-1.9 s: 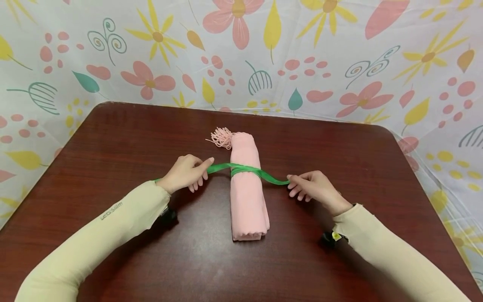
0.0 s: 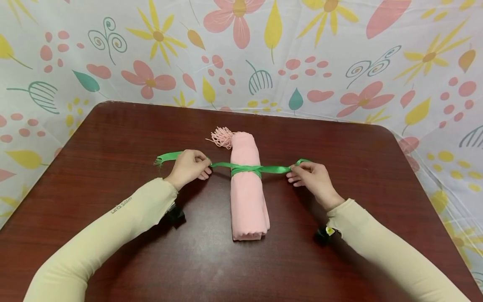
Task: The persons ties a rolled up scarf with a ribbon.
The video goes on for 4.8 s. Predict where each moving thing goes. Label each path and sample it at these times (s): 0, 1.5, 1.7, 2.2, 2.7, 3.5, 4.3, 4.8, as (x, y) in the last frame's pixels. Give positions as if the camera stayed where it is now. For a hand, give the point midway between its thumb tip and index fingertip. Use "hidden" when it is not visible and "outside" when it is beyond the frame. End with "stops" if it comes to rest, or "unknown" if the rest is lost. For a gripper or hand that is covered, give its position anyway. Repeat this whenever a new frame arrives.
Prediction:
left hand: (218, 162) (231, 142) (232, 142) (238, 145) (243, 150) (254, 154) (257, 158) (258, 156)
right hand: (298, 168) (306, 143) (302, 144) (293, 146) (278, 158) (264, 164) stops

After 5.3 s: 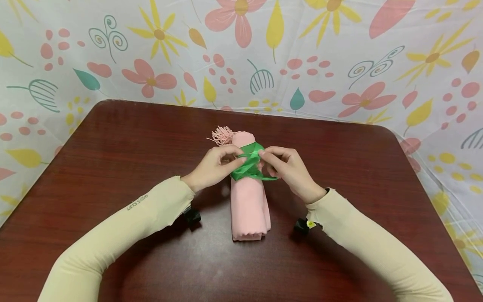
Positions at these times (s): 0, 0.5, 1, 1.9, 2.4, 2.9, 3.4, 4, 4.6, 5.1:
left hand: (254, 160) (245, 156) (251, 159) (252, 163) (259, 162) (256, 167) (256, 165) (255, 161) (247, 154) (245, 155)

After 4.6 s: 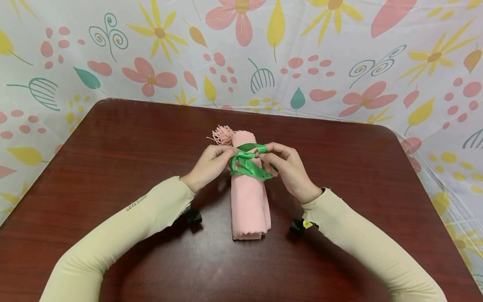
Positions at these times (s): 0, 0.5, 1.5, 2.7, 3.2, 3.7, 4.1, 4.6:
left hand: (247, 154) (245, 154) (235, 155) (211, 156) (206, 158) (202, 159) (198, 158) (195, 158)
right hand: (268, 155) (270, 156) (277, 160) (282, 164) (286, 169) (290, 171) (296, 170) (301, 172)

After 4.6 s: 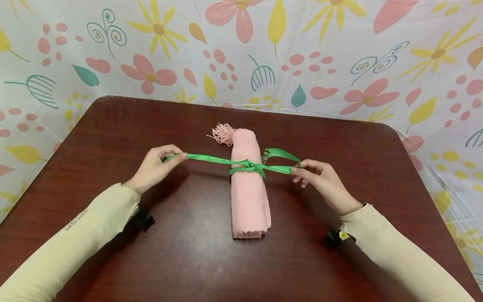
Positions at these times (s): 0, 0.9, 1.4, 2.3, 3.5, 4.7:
left hand: (194, 157) (189, 158) (185, 159) (180, 160) (181, 161) (183, 165)
right hand: (301, 171) (311, 171) (315, 170) (319, 170) stops

